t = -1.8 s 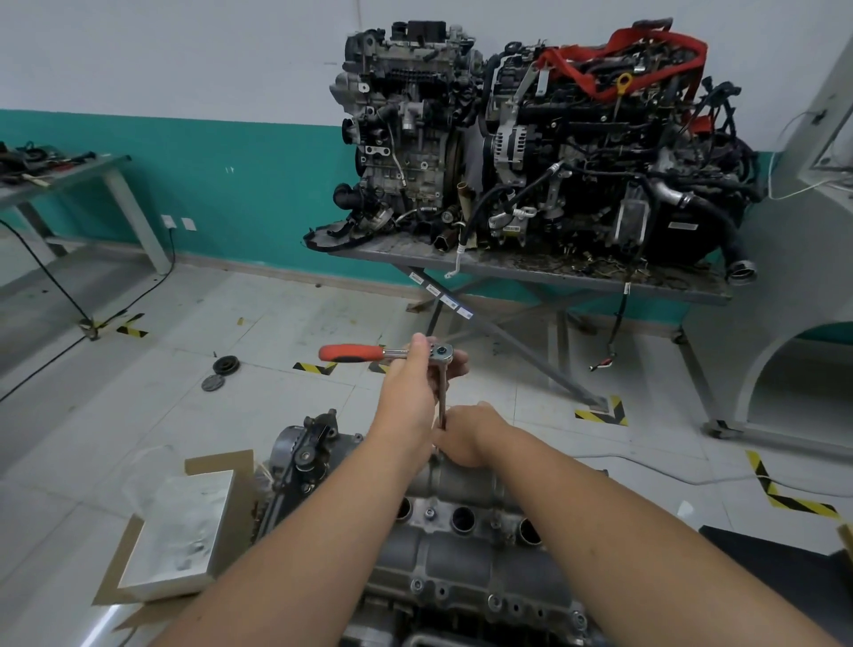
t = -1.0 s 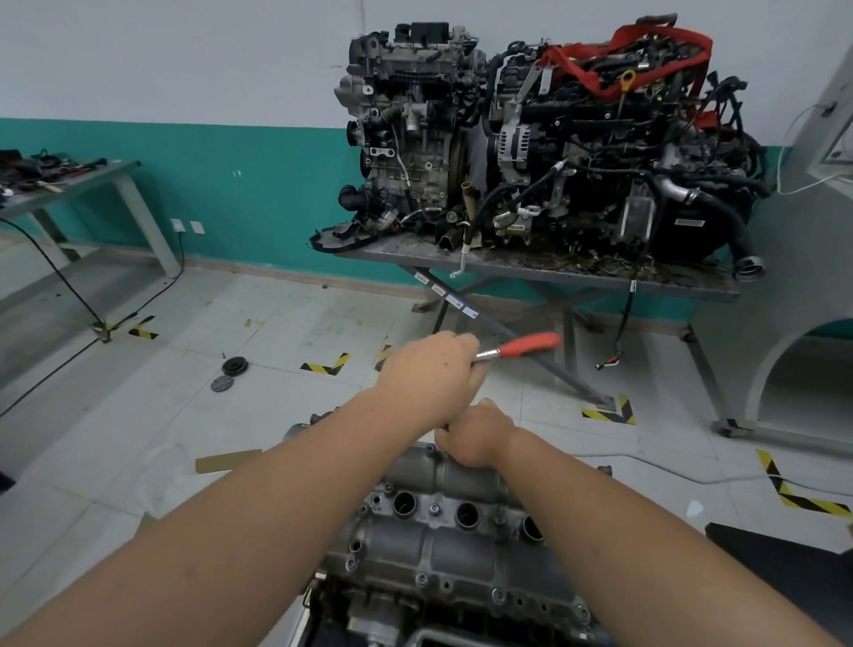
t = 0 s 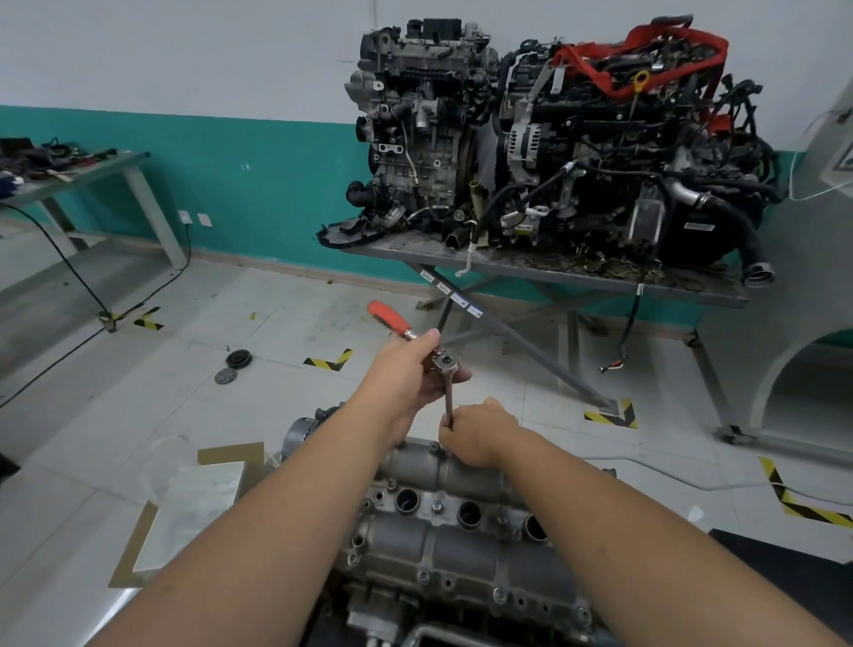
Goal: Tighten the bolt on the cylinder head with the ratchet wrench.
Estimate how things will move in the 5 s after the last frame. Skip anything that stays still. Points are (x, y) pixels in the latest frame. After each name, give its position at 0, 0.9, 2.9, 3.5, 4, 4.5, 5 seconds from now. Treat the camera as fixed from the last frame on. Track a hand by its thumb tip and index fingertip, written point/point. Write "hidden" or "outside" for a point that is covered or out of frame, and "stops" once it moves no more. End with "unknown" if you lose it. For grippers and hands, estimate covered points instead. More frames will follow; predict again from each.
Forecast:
red-handled ratchet wrench with extension: (413, 337) (405, 389) (410, 341) (492, 394) (395, 347) (429, 331) (484, 387)
left hand: (433, 335)/(442, 346) (427, 346)/(460, 339) (425, 341)/(447, 344) (505, 376)/(463, 382) (409, 329)/(441, 338) (437, 329)/(449, 337) (497, 387)/(467, 374)

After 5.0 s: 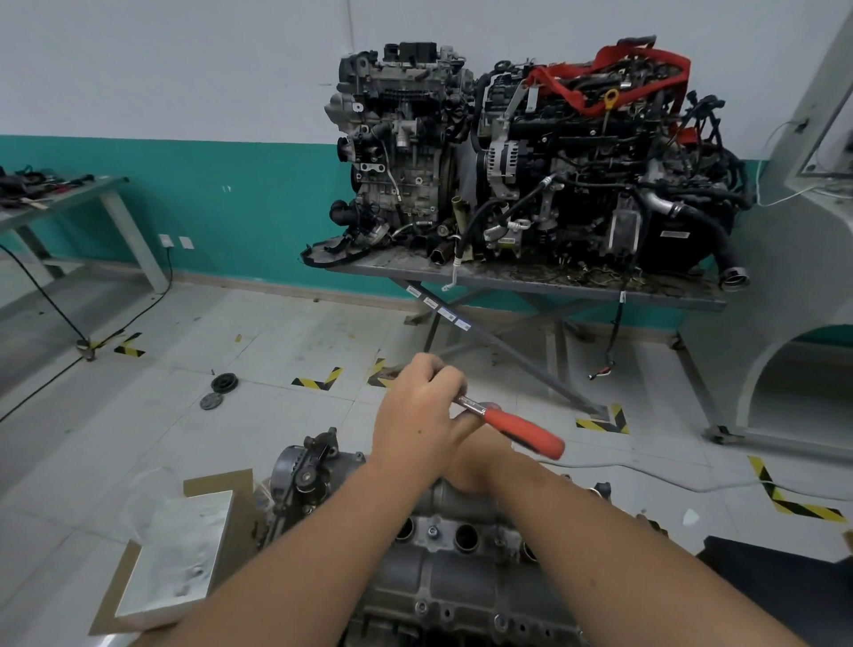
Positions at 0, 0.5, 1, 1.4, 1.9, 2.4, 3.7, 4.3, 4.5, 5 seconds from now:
red-handled ratchet wrench with extension: (475, 407) (406, 359) (475, 361) (426, 414) (405, 360) (430, 347) (409, 358) (482, 411) (465, 420) (404, 368)
left hand: (487, 407)/(456, 396) (421, 354)/(442, 366) (462, 363)/(457, 369) (444, 367)/(449, 352) (418, 353)/(444, 355) (437, 363)/(448, 367) (429, 362)/(440, 364) (492, 398)/(459, 401) (497, 406)/(475, 385) (426, 366)/(453, 369)
right hand: (437, 450)/(432, 442) (434, 444)/(441, 458) (438, 446)/(449, 463) (438, 459)/(439, 457) (435, 445)/(441, 458) (435, 444)/(445, 460) (437, 447)/(443, 459) (435, 444)/(435, 442) (449, 436)/(455, 419) (437, 446)/(450, 458)

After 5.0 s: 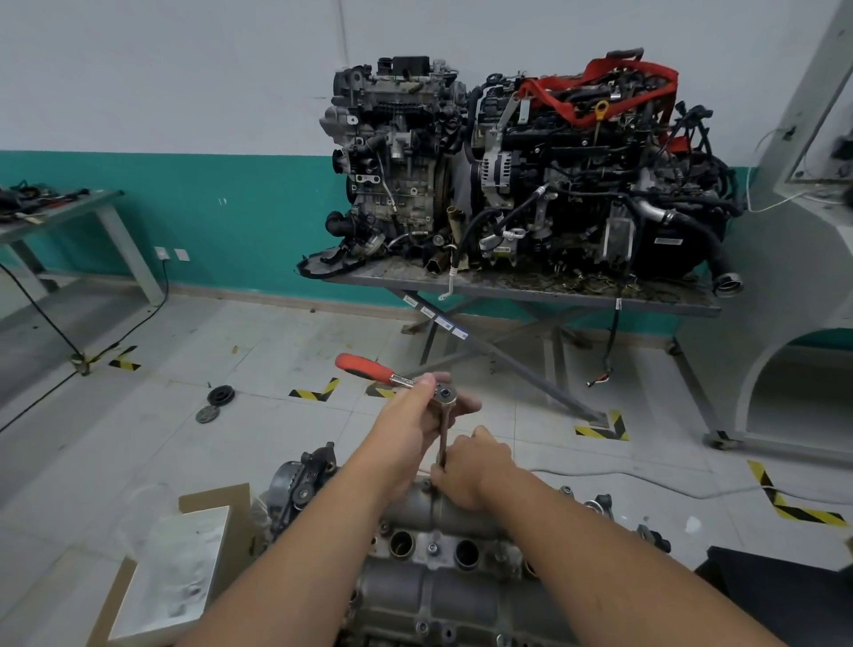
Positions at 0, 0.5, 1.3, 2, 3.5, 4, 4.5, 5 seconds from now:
red-handled ratchet wrench with extension: (401, 382) (427, 358) (382, 383) (454, 364) (406, 367) (478, 381) (390, 407) (397, 374)
left hand: (423, 380)/(450, 382) (434, 372)/(444, 375) (400, 366)/(438, 374) (452, 377)/(455, 384) (428, 374)/(436, 383) (467, 388)/(454, 397) (408, 368)/(424, 372) (419, 373)/(430, 381)

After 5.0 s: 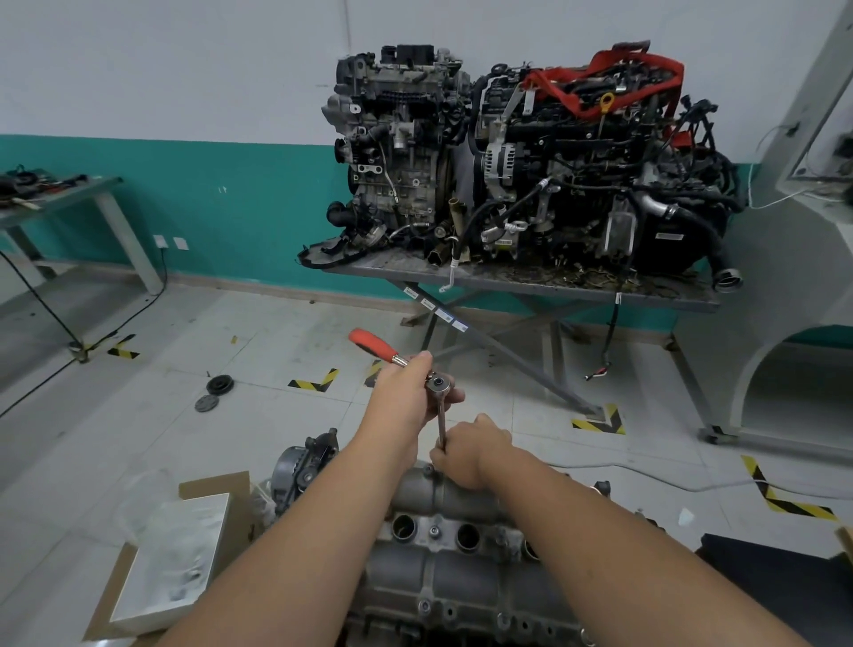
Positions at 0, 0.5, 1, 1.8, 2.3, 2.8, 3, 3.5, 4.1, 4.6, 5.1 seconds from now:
red-handled ratchet wrench with extension: (403, 362) (489, 388) (391, 385) (410, 356) (477, 426) (390, 366) (399, 367) (430, 347) (422, 418) (386, 382) (415, 353)
left hand: (425, 360)/(435, 368) (483, 381)/(464, 385) (414, 361)/(453, 361) (431, 359)/(439, 366) (491, 402)/(459, 406) (407, 358)/(430, 366) (415, 366)/(435, 367) (436, 355)/(450, 366) (448, 371)/(463, 370) (412, 366)/(438, 379) (436, 356)/(446, 365)

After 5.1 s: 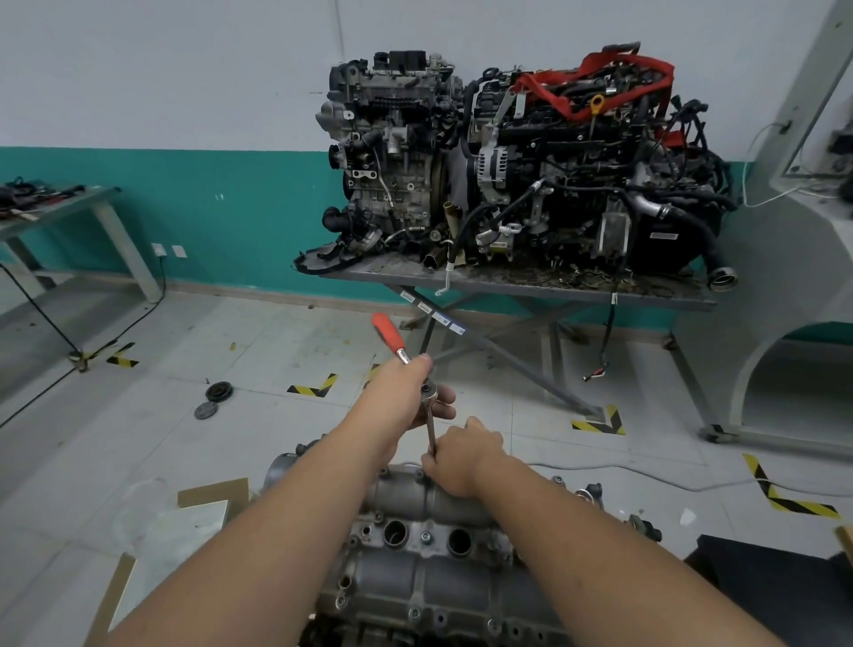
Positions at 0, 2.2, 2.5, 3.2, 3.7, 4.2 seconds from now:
red-handled ratchet wrench with extension: (404, 358) (399, 413) (373, 381) (424, 349) (434, 422) (377, 370)
right hand: (426, 447)/(443, 465) (428, 457)/(436, 461) (428, 456)/(440, 460) (429, 444)/(443, 463) (430, 442)/(440, 440) (425, 446)/(443, 459)

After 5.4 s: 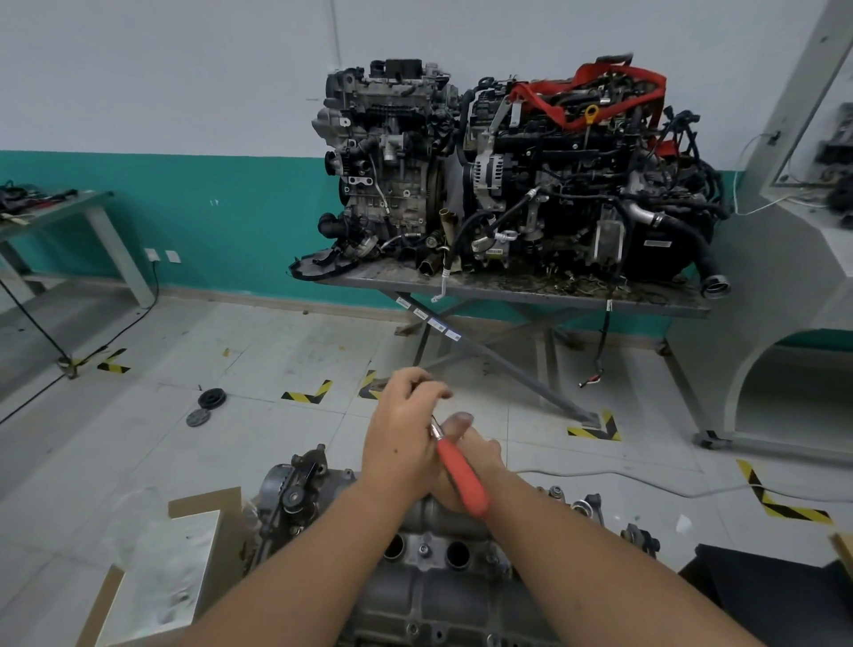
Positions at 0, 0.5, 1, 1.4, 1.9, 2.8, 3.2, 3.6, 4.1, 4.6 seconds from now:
red-handled ratchet wrench with extension: hidden (420, 360) (439, 365) (444, 371) (431, 406) (484, 390) (478, 368) (467, 354) (440, 394) (426, 394)

